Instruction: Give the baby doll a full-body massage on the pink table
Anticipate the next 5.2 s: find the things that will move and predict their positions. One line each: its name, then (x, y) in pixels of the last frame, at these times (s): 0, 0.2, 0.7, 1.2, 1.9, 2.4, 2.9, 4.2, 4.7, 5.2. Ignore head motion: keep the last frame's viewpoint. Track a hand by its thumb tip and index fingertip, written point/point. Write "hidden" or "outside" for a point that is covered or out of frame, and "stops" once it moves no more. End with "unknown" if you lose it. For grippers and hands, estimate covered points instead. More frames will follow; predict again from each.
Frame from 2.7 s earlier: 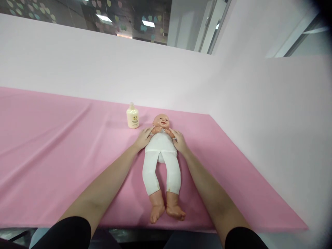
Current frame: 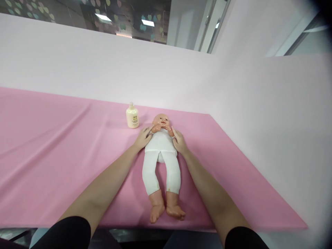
left hand: (152, 134)/(154, 125) (152, 134)/(154, 126) (152, 134)/(154, 125) (153, 133)/(154, 125) (131, 126)/(130, 125) (132, 126)/(130, 125) (146, 128)/(140, 120) (137, 125)/(136, 126) (135, 125)/(135, 127) (149, 131)/(149, 127)
right hand: (174, 138)/(171, 126) (174, 138)/(171, 126) (174, 139)/(171, 127) (173, 139)/(171, 127) (190, 134)/(195, 129) (190, 133)/(194, 130) (179, 132)/(184, 123) (190, 132)/(194, 129) (190, 132)/(194, 129) (176, 134)/(179, 124)

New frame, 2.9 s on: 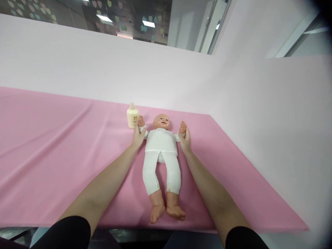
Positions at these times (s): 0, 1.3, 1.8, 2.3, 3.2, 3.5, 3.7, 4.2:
left hand: (146, 128)/(141, 120) (137, 125)/(137, 127) (136, 125)/(136, 127) (149, 131)/(149, 127) (141, 126)/(139, 126) (136, 126)/(135, 126) (137, 126)/(136, 126) (141, 127)/(139, 125)
right hand: (180, 132)/(184, 123) (190, 133)/(194, 130) (191, 133)/(194, 130) (176, 134)/(179, 125) (186, 130)/(190, 124) (189, 133)/(193, 130) (188, 133)/(193, 129) (182, 132)/(188, 123)

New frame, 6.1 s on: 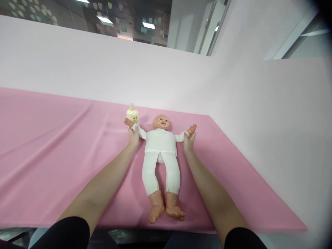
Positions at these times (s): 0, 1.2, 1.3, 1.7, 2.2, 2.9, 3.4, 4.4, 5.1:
left hand: (137, 126)/(135, 127) (139, 128)/(136, 127) (139, 128)/(135, 127) (142, 129)/(137, 127) (146, 134)/(148, 125) (147, 136)/(151, 127) (140, 130)/(138, 127) (148, 134)/(148, 126) (147, 137)/(153, 128)

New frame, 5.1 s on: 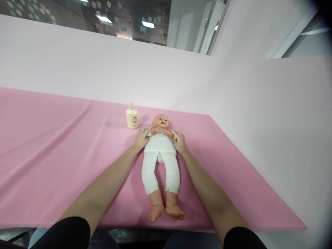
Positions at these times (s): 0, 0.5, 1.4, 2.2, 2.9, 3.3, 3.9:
left hand: (147, 136)/(152, 127) (147, 136)/(153, 128) (140, 130)/(137, 127) (144, 130)/(144, 126) (145, 129)/(141, 122) (129, 126)/(125, 124) (152, 135)/(155, 127)
right hand: (175, 139)/(169, 130) (175, 139)/(168, 130) (185, 133)/(192, 128) (178, 134)/(182, 124) (179, 134)/(184, 124) (190, 134)/(197, 131) (172, 137)/(170, 128)

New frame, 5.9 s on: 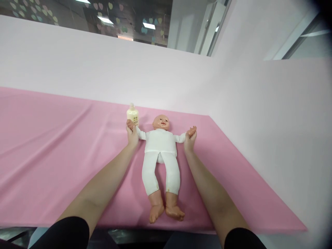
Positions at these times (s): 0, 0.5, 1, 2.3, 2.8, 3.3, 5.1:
right hand: (187, 133)/(195, 127) (189, 133)/(196, 128) (177, 134)/(181, 125) (175, 136)/(177, 126) (191, 134)/(197, 131) (189, 133)/(197, 129) (175, 136)/(181, 127)

